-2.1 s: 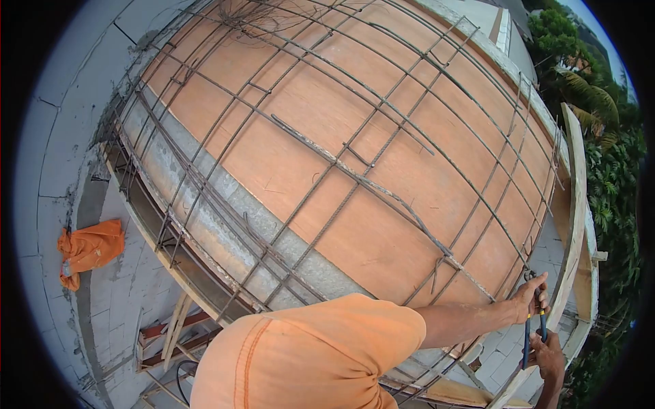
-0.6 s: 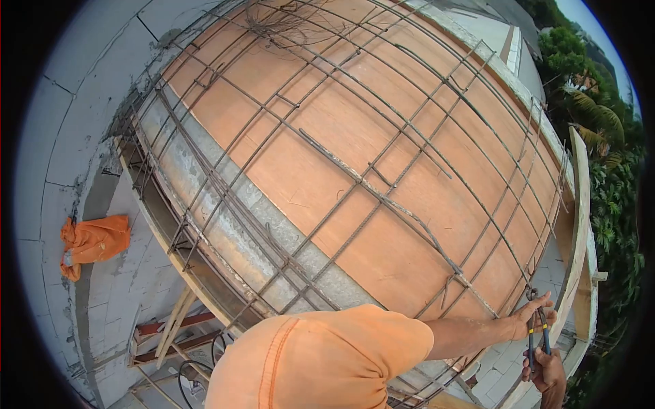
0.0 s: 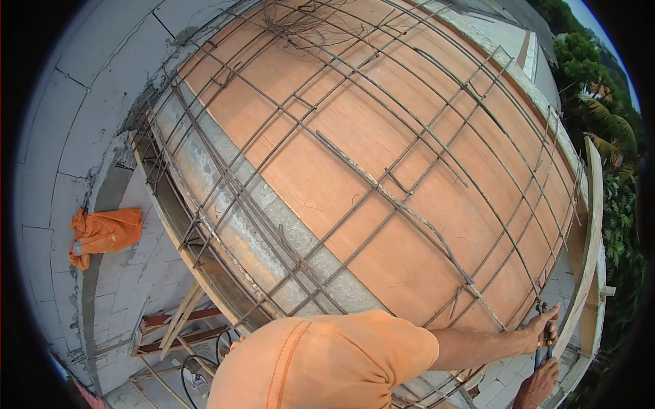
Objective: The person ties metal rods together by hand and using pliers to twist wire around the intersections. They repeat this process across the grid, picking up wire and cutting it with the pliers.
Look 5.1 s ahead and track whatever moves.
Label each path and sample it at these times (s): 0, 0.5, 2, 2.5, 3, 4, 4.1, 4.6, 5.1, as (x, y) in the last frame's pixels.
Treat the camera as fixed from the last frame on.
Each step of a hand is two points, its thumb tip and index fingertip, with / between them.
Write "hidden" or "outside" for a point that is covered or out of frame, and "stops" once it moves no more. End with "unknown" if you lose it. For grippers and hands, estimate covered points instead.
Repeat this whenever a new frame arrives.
blue-handled pliers: (543, 339) (539, 341) (533, 345) (537, 344) (529, 372) (428, 332) (436, 333) (419, 326) (419, 326)
short piece of tie wire: hidden hidden hidden hidden hidden (369, 325) (346, 324) (368, 254) (463, 253)
left hand: (558, 299)/(557, 315) (556, 306)/(552, 319) (551, 312)/(546, 321) (558, 302)/(559, 313) (559, 353)/(554, 344) (363, 310)/(364, 316) (314, 290)/(319, 297) (355, 206)/(359, 209) (434, 166)/(435, 145)
right hand: (538, 364)/(550, 363) (534, 363)/(549, 357) (521, 364)/(538, 356) (534, 361)/(523, 367) (511, 387)/(502, 386) (421, 380)/(439, 362) (423, 379)/(436, 359) (442, 361)/(464, 342) (458, 285)/(466, 267)

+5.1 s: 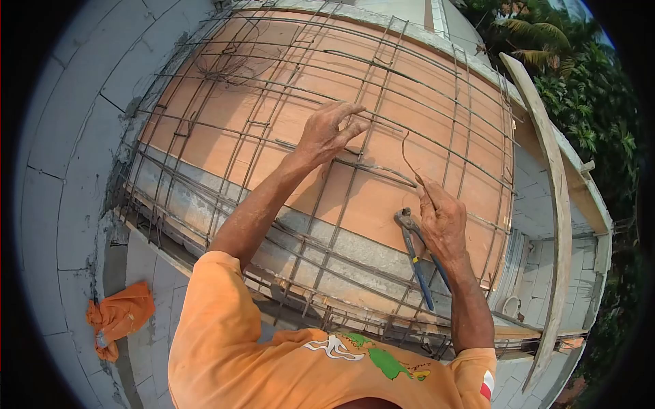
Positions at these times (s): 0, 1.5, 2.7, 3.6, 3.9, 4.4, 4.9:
short piece of tie wire: (411, 167) (358, 113) (356, 93) (338, 91) (345, 93) (357, 88) (359, 88)
left hand: (365, 123)/(361, 110) (348, 94)/(345, 79) (349, 102)/(341, 74) (353, 99)/(346, 77) stops
right hand: (420, 189)/(420, 176) (366, 126)/(367, 114) (369, 86)/(365, 87) (343, 109)/(346, 104) (346, 91)/(357, 85) (435, 260)/(442, 242) (427, 260)/(437, 256)

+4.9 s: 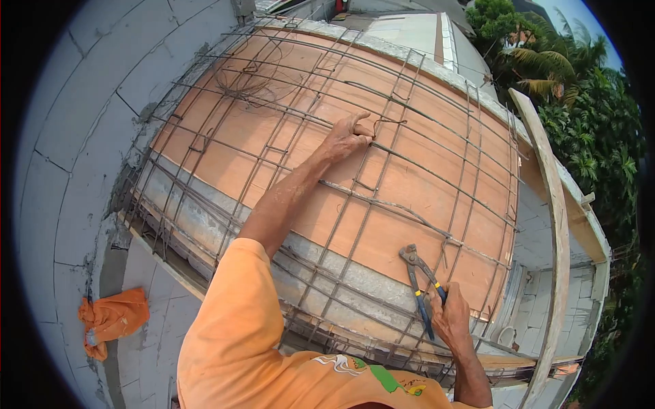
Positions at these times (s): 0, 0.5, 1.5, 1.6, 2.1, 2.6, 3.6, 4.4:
blue-handled pliers: (426, 283) (404, 292) (424, 145) (422, 140) (410, 128) (398, 148) (407, 139) (406, 139)
left hand: (369, 137)/(367, 112) (367, 138)/(365, 112) (365, 138)/(364, 112) (365, 139)/(364, 112) (364, 138)/(363, 111) (382, 131)/(380, 113) (403, 139)/(396, 129) (415, 137)/(406, 121)
right hand: (432, 294)/(442, 290) (416, 305)/(422, 300) (438, 151)/(438, 143) (434, 143)/(433, 131) (423, 125)/(420, 117) (396, 150)/(411, 150) (428, 154)/(408, 123) (419, 146)/(403, 112)

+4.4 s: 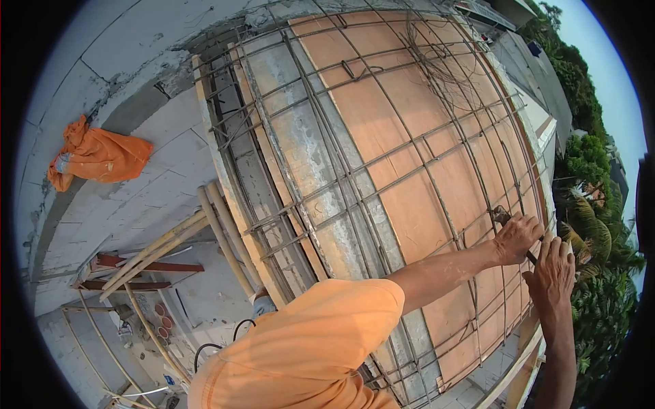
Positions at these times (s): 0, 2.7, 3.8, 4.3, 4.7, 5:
blue-handled pliers: (527, 243) (516, 234) (541, 248) (541, 236) (527, 247) (524, 245)
left hand: (526, 243)/(534, 231) (518, 235)/(520, 226) (526, 268)/(543, 240) (526, 259)/(549, 234) (531, 254)/(546, 247) (533, 258)/(555, 243)
right hand: (537, 263)/(550, 235) (538, 261)/(549, 252) (546, 264)/(542, 266) (549, 250)/(552, 239) (540, 272)/(547, 268) (543, 265)/(548, 258)

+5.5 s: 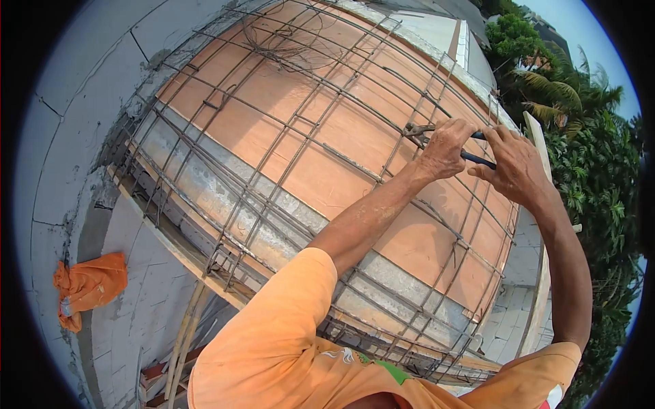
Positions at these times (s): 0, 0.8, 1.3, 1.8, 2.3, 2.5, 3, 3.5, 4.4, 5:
blue-handled pliers: (450, 141) (449, 141) (447, 133) (449, 132) (446, 139) (444, 142) (444, 134) (460, 135) (493, 330) (503, 395)
left hand: (462, 145)/(473, 129) (469, 151)/(475, 138) (466, 131)/(461, 116) (471, 142)/(465, 124) (463, 134)/(457, 129) (469, 145)/(461, 125) (461, 150)/(457, 135) (427, 132)/(413, 120) (449, 255)/(452, 251) (457, 334)/(458, 324)
right hand: (478, 152)/(487, 136) (473, 152)/(481, 124) (470, 110)/(477, 129) (479, 134)/(483, 134) (479, 152)/(479, 132) (475, 146)/(476, 142) (460, 147)/(463, 128) (479, 167)/(477, 173) (469, 349)/(464, 347) (462, 404)/(459, 397)

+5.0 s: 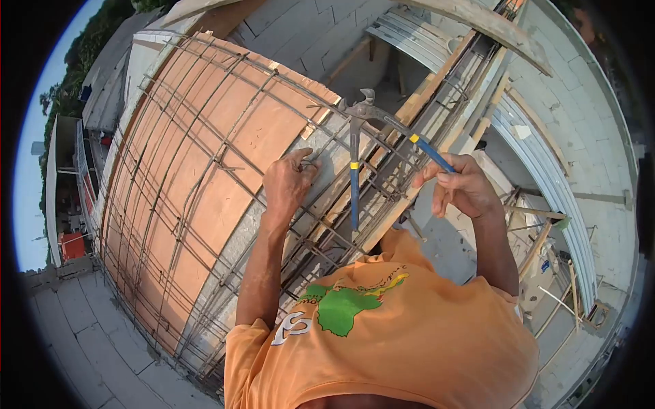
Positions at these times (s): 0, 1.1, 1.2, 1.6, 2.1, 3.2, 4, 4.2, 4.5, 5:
blue-handled pliers: (381, 146) (397, 165) (396, 167) (386, 170) stops
short piece of tie wire: (308, 163) hidden hidden hidden hidden hidden hidden (248, 242) (263, 221) (282, 198)
left hand: (317, 161)/(310, 155) (285, 162)/(273, 161) (249, 181)/(240, 181) (259, 263)/(247, 254) (258, 274)/(253, 273) (255, 268)/(250, 259) (208, 233)/(231, 207) (210, 230)/(237, 196) (228, 213)/(249, 180) (263, 194)/(266, 182)
right hand: (441, 174)/(427, 173) (428, 185)/(437, 185) (426, 186)/(435, 186) (440, 174)/(450, 159) (303, 212)/(293, 206) (306, 201)/(293, 195) (311, 206)/(295, 200) (275, 221)/(269, 209) (275, 220)/(268, 214) (301, 206)/(292, 196)

